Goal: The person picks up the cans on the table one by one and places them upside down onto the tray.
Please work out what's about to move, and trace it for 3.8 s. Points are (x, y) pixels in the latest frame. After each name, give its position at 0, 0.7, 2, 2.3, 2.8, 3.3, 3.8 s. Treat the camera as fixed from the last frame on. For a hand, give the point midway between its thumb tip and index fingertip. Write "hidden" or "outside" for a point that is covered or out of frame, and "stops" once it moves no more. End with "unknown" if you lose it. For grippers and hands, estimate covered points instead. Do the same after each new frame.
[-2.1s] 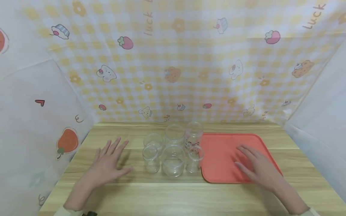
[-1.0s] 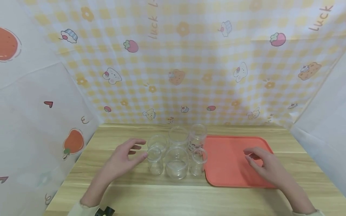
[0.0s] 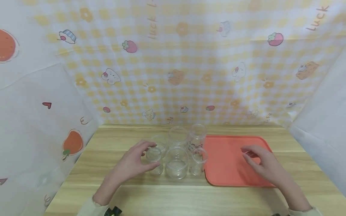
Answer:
tall slim clear plastic can: (155, 162) (155, 161) (151, 162) (149, 162) (146, 162) (141, 158) (138, 151)
left hand: (156, 156) (156, 157) (151, 155) (149, 155) (144, 154) (138, 150) (132, 144)

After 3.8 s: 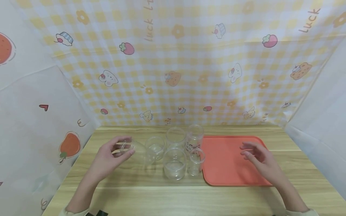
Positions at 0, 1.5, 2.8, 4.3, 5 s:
tall slim clear plastic can: (136, 152) (140, 143) (150, 142) (157, 142) (159, 142)
left hand: (130, 145) (127, 138) (134, 138) (141, 138) (143, 137)
right hand: (243, 150) (242, 143) (241, 143) (232, 139) (228, 138)

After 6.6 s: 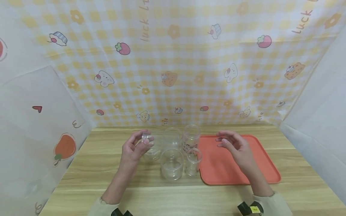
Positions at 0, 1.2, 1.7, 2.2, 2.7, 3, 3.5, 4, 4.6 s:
tall slim clear plastic can: (161, 141) (163, 142) (164, 141) (166, 141) (167, 142) (168, 142) (168, 141) stops
left hand: (145, 136) (147, 137) (148, 137) (149, 137) (151, 137) (152, 137) (151, 137) (153, 136) (154, 136)
right hand: (220, 138) (218, 139) (216, 139) (215, 139) (212, 139) (211, 140) (210, 140) stops

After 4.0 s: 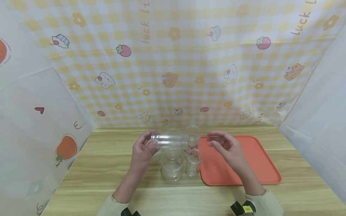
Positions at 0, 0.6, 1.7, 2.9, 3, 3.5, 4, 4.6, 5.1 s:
tall slim clear plastic can: (170, 141) (171, 141) (176, 140) (179, 141) (180, 141) (182, 141) (184, 142) (189, 141) (193, 141)
left hand: (154, 137) (155, 136) (160, 136) (164, 136) (164, 136) (166, 137) (168, 140) (172, 152) (175, 159)
right hand: (210, 139) (208, 139) (203, 138) (199, 138) (199, 139) (196, 141) (198, 141) (202, 140) (206, 140)

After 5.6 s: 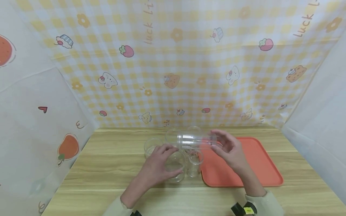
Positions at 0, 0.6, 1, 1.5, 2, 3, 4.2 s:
tall slim clear plastic can: (197, 142) (198, 142) (201, 142) (206, 142) (210, 142) (219, 142) (225, 142)
right hand: (210, 141) (212, 141) (214, 141) (220, 141) (223, 140) (232, 141) (239, 142)

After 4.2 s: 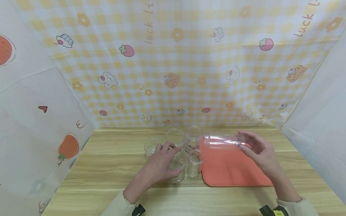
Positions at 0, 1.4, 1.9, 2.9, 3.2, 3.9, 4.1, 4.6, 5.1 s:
tall slim clear plastic can: (225, 142) (231, 141) (234, 140) (238, 141) (238, 140) (241, 139) (245, 139) (252, 139) (257, 140)
right hand: (239, 142) (246, 141) (248, 141) (252, 140) (252, 140) (253, 137) (255, 136) (255, 135) (259, 136)

